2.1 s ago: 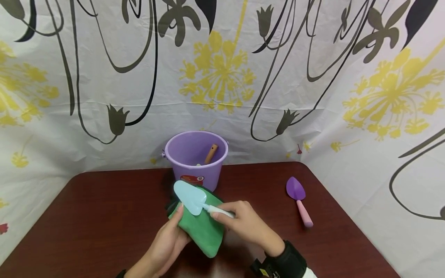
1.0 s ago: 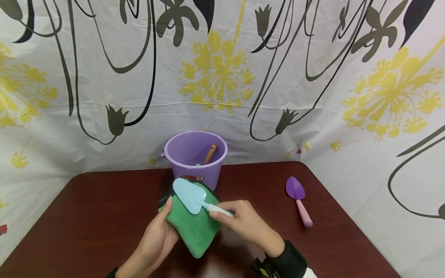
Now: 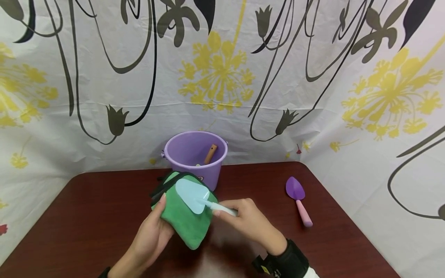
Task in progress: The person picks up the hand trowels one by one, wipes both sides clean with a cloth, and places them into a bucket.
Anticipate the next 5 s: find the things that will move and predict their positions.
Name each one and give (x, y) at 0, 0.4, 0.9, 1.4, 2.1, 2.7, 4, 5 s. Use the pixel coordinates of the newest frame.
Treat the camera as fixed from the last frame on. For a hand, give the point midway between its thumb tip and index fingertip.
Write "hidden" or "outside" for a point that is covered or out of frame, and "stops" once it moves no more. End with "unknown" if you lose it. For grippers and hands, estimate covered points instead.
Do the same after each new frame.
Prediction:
light blue hand trowel: (204, 202) (205, 201) (206, 201) (206, 200) (206, 200) (206, 201) (201, 206) (202, 213)
green cloth with black trim: (186, 209) (189, 211) (193, 215) (199, 220) (207, 230) (194, 219) (166, 197) (172, 199)
left hand: (173, 190) (180, 193) (185, 195) (192, 201) (201, 209) (181, 193) (159, 190) (181, 201)

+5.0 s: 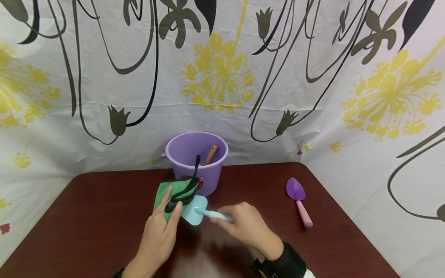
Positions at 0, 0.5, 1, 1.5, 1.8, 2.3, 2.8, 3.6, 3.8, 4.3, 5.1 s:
green cloth with black trim: (173, 198) (176, 203) (182, 215) (183, 213) (183, 211) (181, 207) (180, 203) (180, 202) (181, 206) (184, 216) (188, 214)
left hand: (182, 200) (193, 206) (208, 223) (211, 223) unknown

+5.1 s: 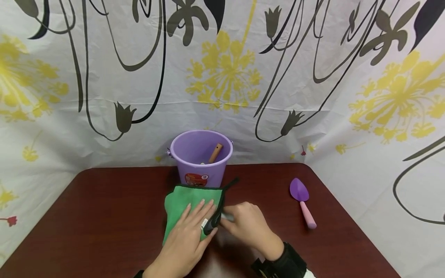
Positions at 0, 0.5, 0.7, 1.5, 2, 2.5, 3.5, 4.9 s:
light blue hand trowel: (211, 212) (210, 210) (209, 210) (206, 210) (206, 211) (210, 207) (218, 204) (211, 200)
green cloth with black trim: (193, 212) (190, 210) (188, 206) (178, 201) (175, 197) (179, 198) (193, 211) (181, 197)
left hand: (219, 219) (215, 217) (212, 216) (198, 207) (190, 202) (200, 203) (219, 221) (201, 204)
right hand: (222, 221) (220, 217) (219, 217) (220, 217) (220, 217) (224, 214) (226, 212) (222, 208)

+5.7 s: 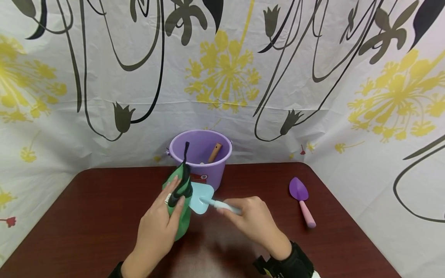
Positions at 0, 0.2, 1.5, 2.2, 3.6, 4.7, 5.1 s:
green cloth with black trim: (178, 201) (179, 205) (182, 207) (192, 213) (178, 202) (212, 226) (212, 229)
left hand: (184, 192) (178, 190) (171, 197) (181, 200) (168, 184) (206, 206) (205, 206)
right hand: (221, 209) (222, 209) (218, 211) (219, 207) (213, 212) (218, 206) (217, 207)

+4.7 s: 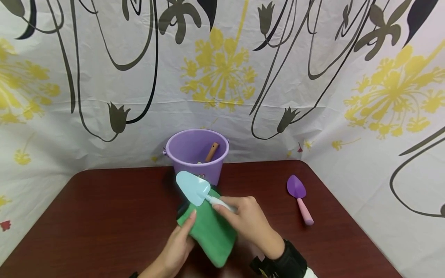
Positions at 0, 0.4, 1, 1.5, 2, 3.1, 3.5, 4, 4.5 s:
light blue hand trowel: (206, 197) (203, 198) (200, 203) (199, 206) (201, 206) (210, 164) (209, 145) (203, 149) (200, 154)
green cloth with black trim: (209, 226) (208, 229) (190, 214) (178, 206) (164, 202) (184, 215) (184, 215) (184, 215) (187, 218)
left hand: (202, 206) (201, 206) (176, 192) (161, 185) (146, 181) (162, 193) (166, 193) stops
right hand: (215, 205) (213, 207) (211, 212) (210, 215) (213, 216) (224, 174) (223, 151) (216, 151) (208, 158)

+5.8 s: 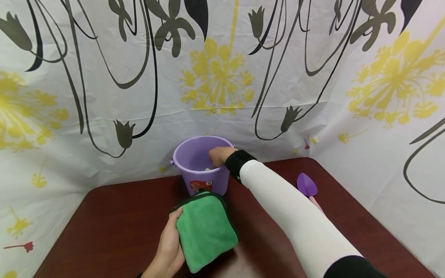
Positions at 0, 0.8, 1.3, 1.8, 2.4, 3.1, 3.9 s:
right hand: (217, 167) (217, 168) (216, 154) (247, 165) (290, 188) (305, 203) (313, 205)

